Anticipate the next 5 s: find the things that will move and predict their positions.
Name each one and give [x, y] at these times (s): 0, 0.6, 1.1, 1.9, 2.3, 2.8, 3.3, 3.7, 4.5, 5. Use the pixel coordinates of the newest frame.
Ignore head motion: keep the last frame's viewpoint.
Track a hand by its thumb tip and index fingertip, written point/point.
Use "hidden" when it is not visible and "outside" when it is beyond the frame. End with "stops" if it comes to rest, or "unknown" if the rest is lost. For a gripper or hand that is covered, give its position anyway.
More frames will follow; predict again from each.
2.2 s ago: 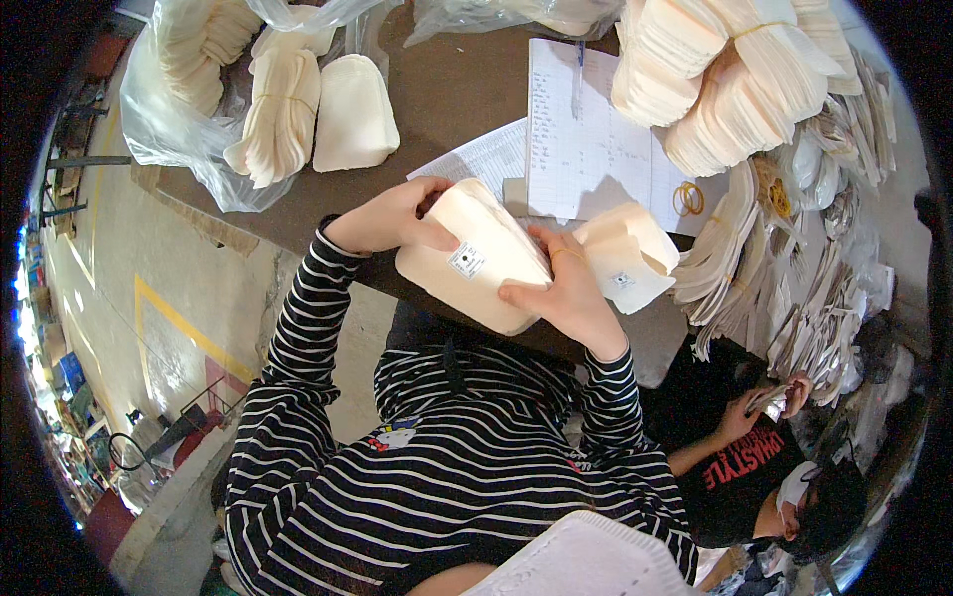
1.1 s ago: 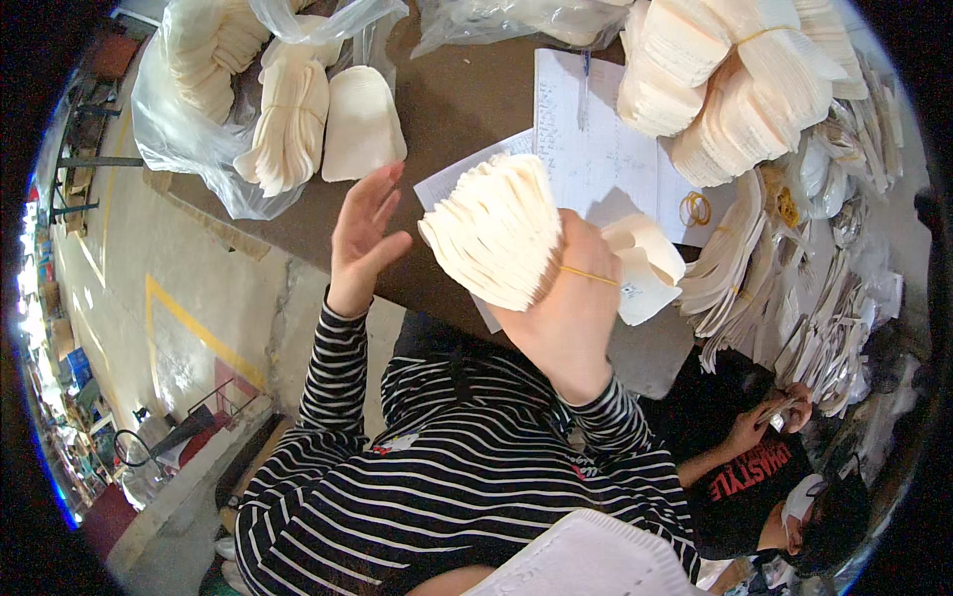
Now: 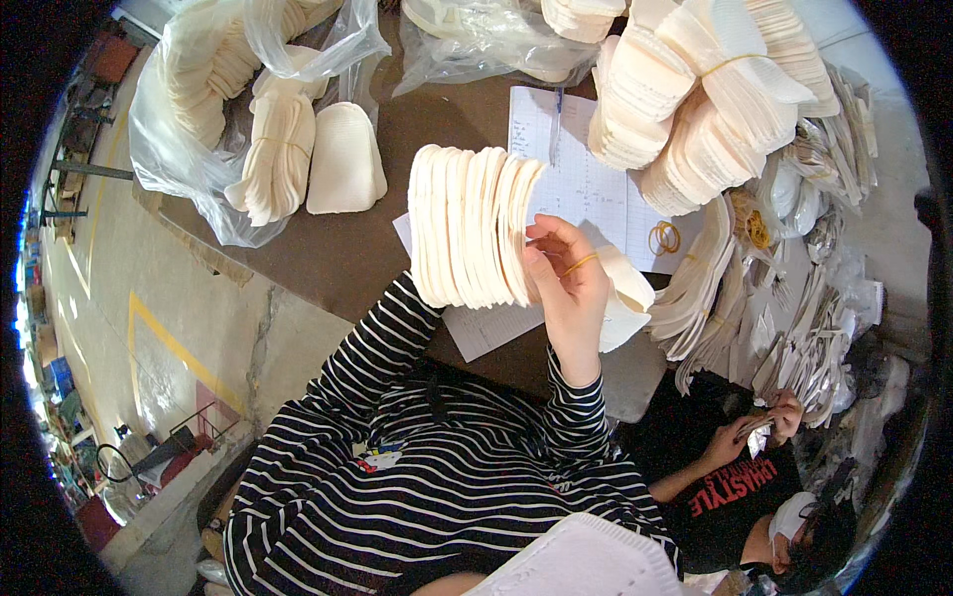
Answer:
stack of cream fabric shoe tongues: [471, 226] [465, 235] [476, 237] [475, 237] [478, 238] [480, 238] [486, 240] stops
right hand: [526, 251]/[535, 221] [525, 256]/[536, 237] [519, 264]/[533, 236] [532, 266]/[536, 249] [520, 271]/[538, 248] [511, 275]/[523, 255] [520, 276]/[528, 260] [500, 280]/[517, 256] [520, 267]/[529, 246] [508, 267]/[519, 242]

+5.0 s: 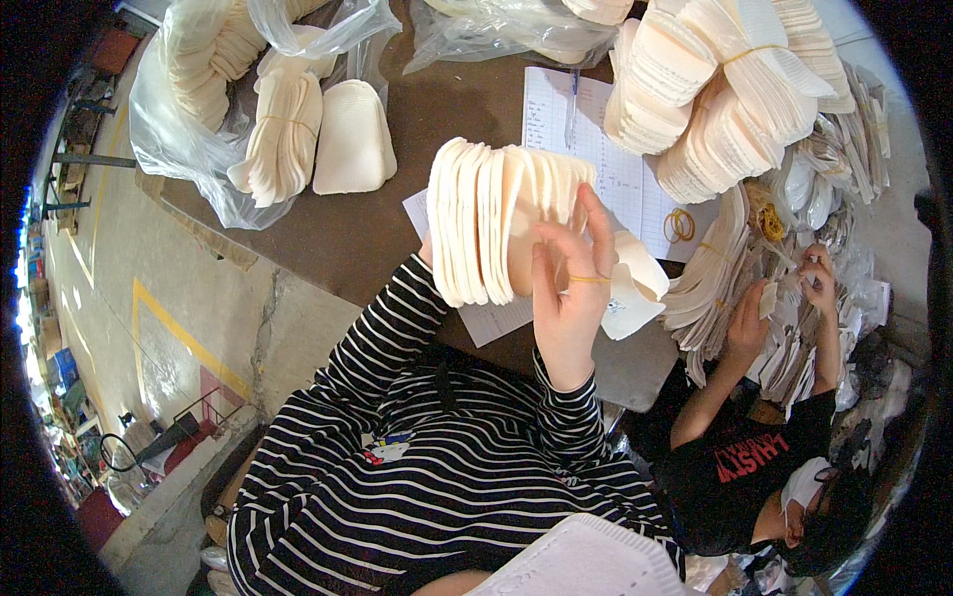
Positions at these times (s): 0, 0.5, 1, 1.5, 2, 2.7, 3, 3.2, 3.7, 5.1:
stack of cream fabric shoe tongues: [505, 218] [510, 218] [516, 218] [526, 217] [522, 217] [528, 184] [474, 187] [472, 201] [468, 222] [496, 221]
cream shoe tongue with label: hidden hidden hidden hidden hidden [502, 221] [550, 363] [549, 324] [521, 338] [521, 338]
right hand: [523, 251]/[535, 225] [524, 253]/[528, 233] [505, 259]/[522, 239] [524, 258]/[508, 235] [516, 254]/[526, 219] [535, 260]/[554, 221] [593, 360]/[596, 323] [592, 327]/[598, 303] [518, 256]/[539, 205] [506, 257]/[531, 226]

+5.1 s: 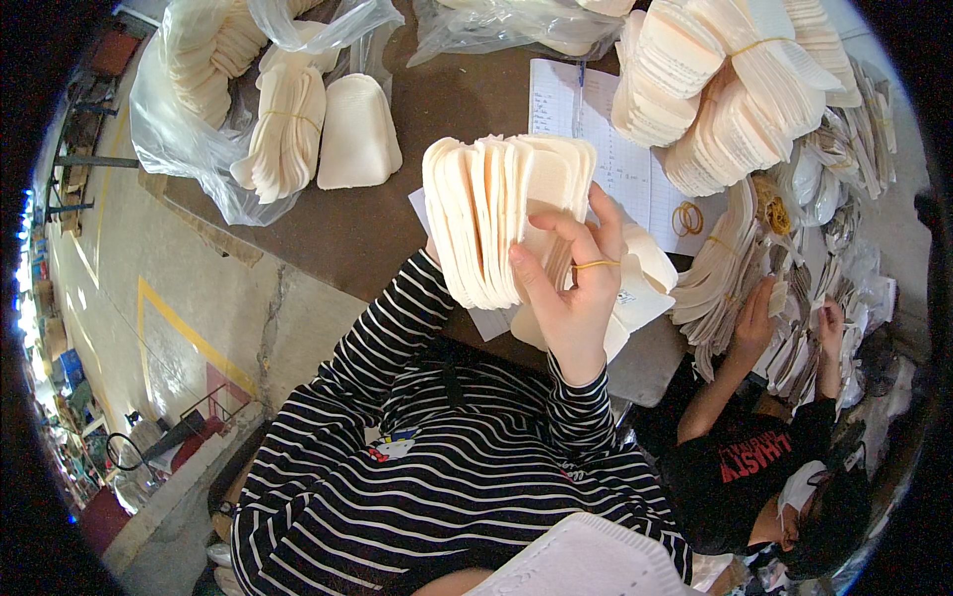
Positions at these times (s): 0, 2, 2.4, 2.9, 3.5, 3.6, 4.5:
stack of cream fabric shoe tongues: [503, 215] [531, 217] [537, 210] [526, 206] [626, 192] [616, 186] [452, 213]
left hand: [465, 179]/[509, 173] [481, 195]/[514, 190] [478, 181]/[516, 172] [473, 185]/[521, 185] [467, 215]/[478, 186] [463, 216]/[466, 183] [452, 250]/[430, 186]
right hand: [514, 251]/[539, 219] [526, 252]/[533, 227] [513, 247]/[529, 218] [516, 244]/[524, 217] [615, 238]/[636, 217] [592, 251]/[604, 222] [511, 277]/[519, 230]

